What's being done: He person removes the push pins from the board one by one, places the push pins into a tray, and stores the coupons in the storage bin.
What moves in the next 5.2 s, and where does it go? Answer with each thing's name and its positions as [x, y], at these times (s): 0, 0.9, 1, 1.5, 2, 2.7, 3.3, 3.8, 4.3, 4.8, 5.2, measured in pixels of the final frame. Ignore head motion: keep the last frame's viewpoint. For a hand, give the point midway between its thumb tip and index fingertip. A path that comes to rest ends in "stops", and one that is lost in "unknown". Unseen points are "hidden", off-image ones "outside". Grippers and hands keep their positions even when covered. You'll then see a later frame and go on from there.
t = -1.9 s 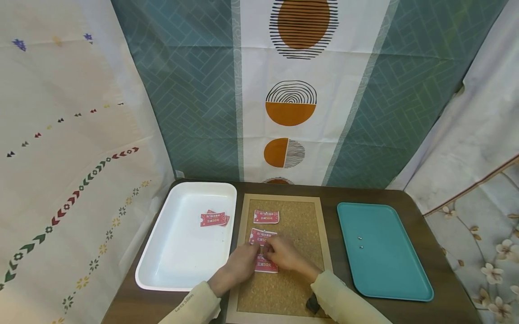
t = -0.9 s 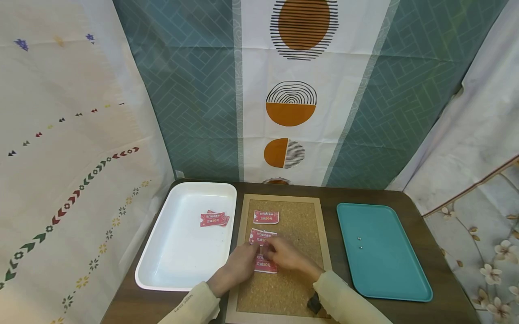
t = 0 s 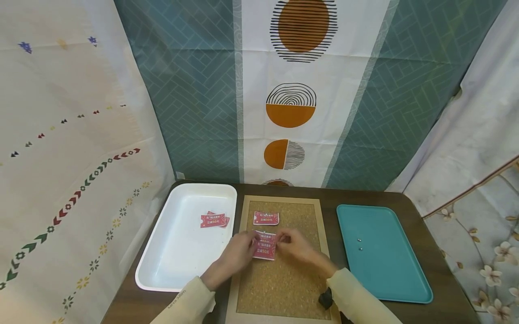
pink coupon: [263, 250] [262, 241] [260, 240] [254, 236] [249, 232] [238, 225] [229, 223] [223, 219] [214, 220] stops
small metal push pin: [277, 241] [295, 236] [296, 236] [301, 236] [306, 238] [315, 235] [324, 233] [336, 233] [350, 234] [357, 238] [356, 242]
left hand: [256, 243] [253, 236] [252, 235] [245, 232] [240, 227] [229, 221] [219, 220] [211, 216] [205, 217] stops
right hand: [274, 244] [292, 238] [294, 238] [299, 237] [304, 239] [313, 236] [322, 234] [334, 231] [348, 232] [354, 236] [354, 242]

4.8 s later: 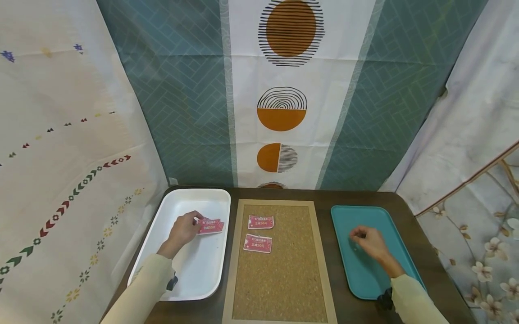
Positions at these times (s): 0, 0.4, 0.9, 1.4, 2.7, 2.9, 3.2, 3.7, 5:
left hand: [198, 223] [197, 223] [196, 223] [199, 219] [244, 228] [246, 231] [249, 233] [249, 236] [250, 238]
right hand: [349, 237] [348, 243] [346, 243] [340, 236] [283, 235] [275, 236] [265, 238] [258, 237] [257, 236]

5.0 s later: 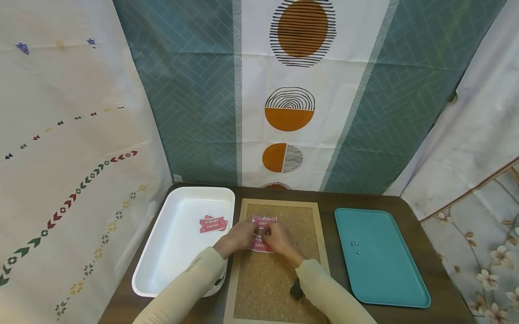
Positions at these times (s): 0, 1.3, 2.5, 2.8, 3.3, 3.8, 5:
pink coupon: [260, 245] [260, 244] [261, 239] [261, 236] [258, 230] [256, 225] [241, 214]
small metal push pin: [263, 237] [263, 236] [273, 233] [277, 232] [285, 231] [292, 231] [306, 232]
left hand: [253, 237] [253, 237] [255, 231] [256, 228] [252, 223] [248, 219] [232, 210]
right hand: [260, 236] [260, 237] [271, 233] [275, 232] [282, 231] [290, 231] [304, 232]

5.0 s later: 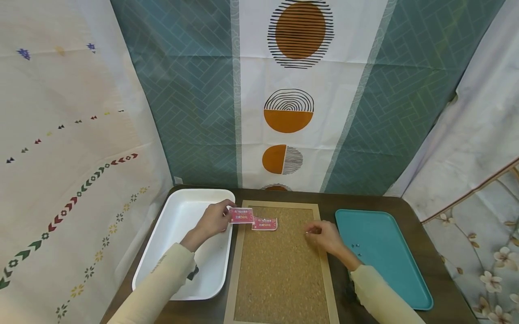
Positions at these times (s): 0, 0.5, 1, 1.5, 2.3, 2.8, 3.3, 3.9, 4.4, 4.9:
pink coupon: [241, 216] [233, 216] [223, 214] [219, 217] [213, 222] stops
small metal push pin: [307, 233] [315, 234] [322, 233] [332, 233] [347, 235] [349, 239] stops
left hand: [232, 211] [222, 211] [212, 211] [207, 213] [202, 217] [201, 219] [199, 221] [207, 216] [225, 214] [240, 212]
right hand: [304, 233] [312, 233] [321, 234] [329, 232] [345, 236] [346, 240] [347, 241] [330, 230] [306, 228] [294, 225]

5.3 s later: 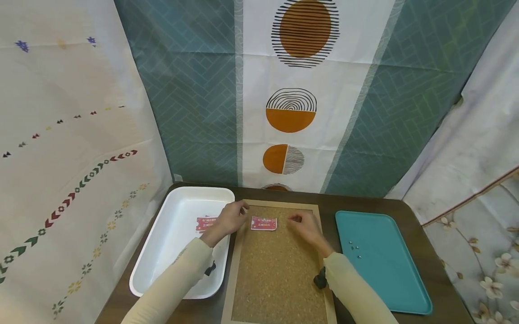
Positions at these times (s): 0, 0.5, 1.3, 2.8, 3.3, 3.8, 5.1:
left hand: [246, 212] [253, 215] [255, 218] stops
right hand: [286, 220] [279, 217] [266, 218] [261, 219] stops

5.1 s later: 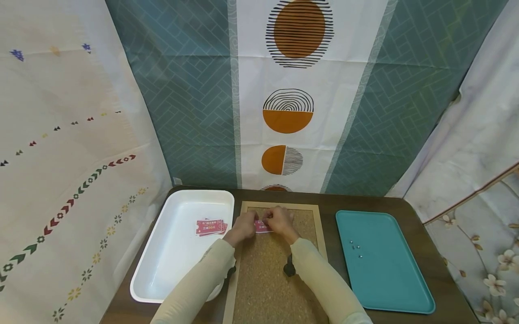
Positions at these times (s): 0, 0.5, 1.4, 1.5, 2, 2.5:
small metal push pin: [264, 221] [264, 220] [264, 221] [266, 220] [273, 218] [278, 218]
right hand: [261, 220] [262, 220] [262, 221] [263, 220] [268, 219] [275, 220]

